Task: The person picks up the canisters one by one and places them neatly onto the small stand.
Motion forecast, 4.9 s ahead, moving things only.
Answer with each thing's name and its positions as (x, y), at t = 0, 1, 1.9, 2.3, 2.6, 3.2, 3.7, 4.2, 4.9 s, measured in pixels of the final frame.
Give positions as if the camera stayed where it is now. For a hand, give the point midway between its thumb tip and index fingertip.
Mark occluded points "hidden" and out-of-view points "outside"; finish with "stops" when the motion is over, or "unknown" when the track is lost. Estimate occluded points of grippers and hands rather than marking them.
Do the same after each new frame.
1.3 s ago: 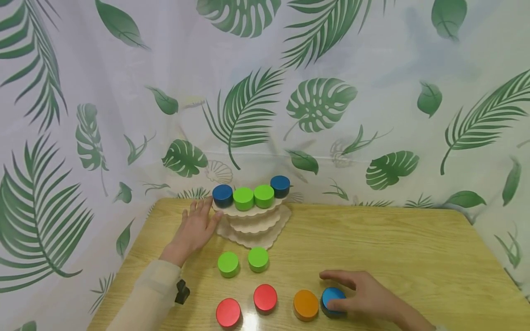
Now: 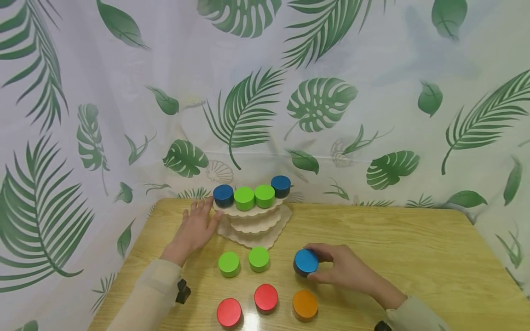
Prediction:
blue canister: (306, 263) (259, 234) (254, 228) (253, 227) (251, 226) (250, 224) (245, 224) stops
right hand: (309, 254) (266, 229) (262, 222) (265, 221) (261, 222) (262, 222) (260, 220) stops

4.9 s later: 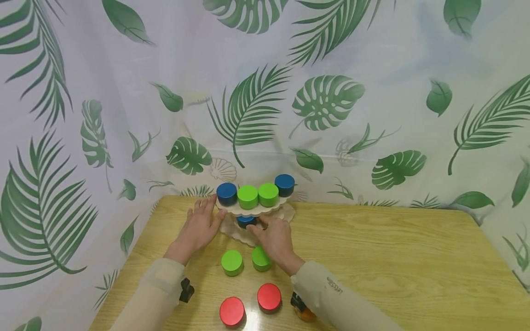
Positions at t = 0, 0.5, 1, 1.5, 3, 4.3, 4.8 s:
orange canister: (305, 313) (305, 313) (305, 313) (305, 313) (307, 305) (290, 250) (274, 233)
right hand: (260, 216) (263, 219) (262, 219) (273, 234) (311, 290) (296, 242) (280, 226)

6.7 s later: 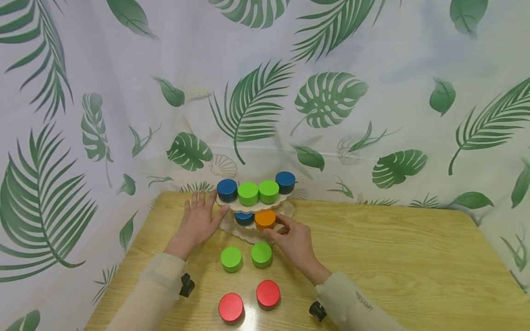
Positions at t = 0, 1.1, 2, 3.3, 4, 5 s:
green canister: (262, 255) (262, 255) (262, 255) (261, 255) (263, 254) (278, 237)
right hand: (276, 217) (273, 211) (278, 225) (272, 246) (272, 246) (284, 231)

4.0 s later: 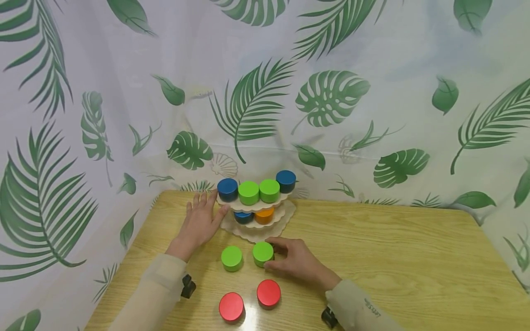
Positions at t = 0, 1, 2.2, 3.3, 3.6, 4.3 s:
green canister: (263, 254) (278, 236) (289, 213) (287, 212) (285, 211) (284, 209)
right hand: (272, 246) (285, 231) (296, 210) (294, 209) (292, 207) (291, 204)

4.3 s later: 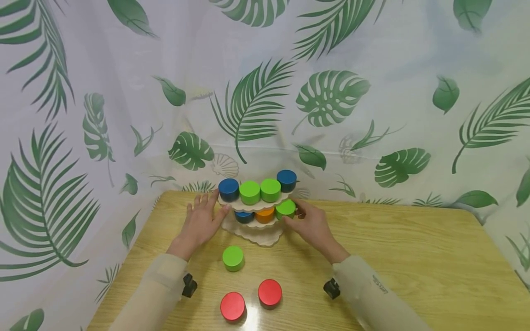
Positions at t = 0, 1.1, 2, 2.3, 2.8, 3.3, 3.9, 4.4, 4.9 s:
red canister: (270, 294) (270, 294) (270, 294) (270, 294) (270, 294) (270, 294) (270, 294) (270, 295) (273, 282)
right hand: (292, 204) (290, 203) (291, 204) (294, 212) (288, 239) (282, 271) (279, 282) (279, 282) (282, 272)

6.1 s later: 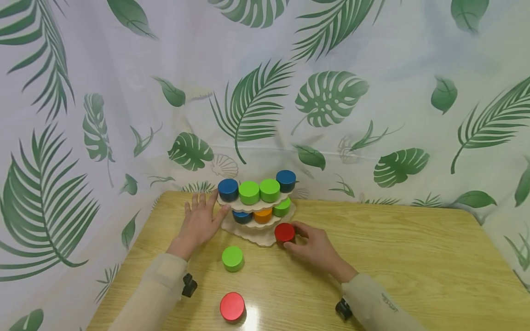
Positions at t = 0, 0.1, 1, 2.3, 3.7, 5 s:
red canister: (285, 234) (285, 234) (284, 228) (287, 219) (280, 227) (285, 223)
right hand: (291, 228) (292, 228) (291, 222) (291, 215) (286, 223) (291, 217)

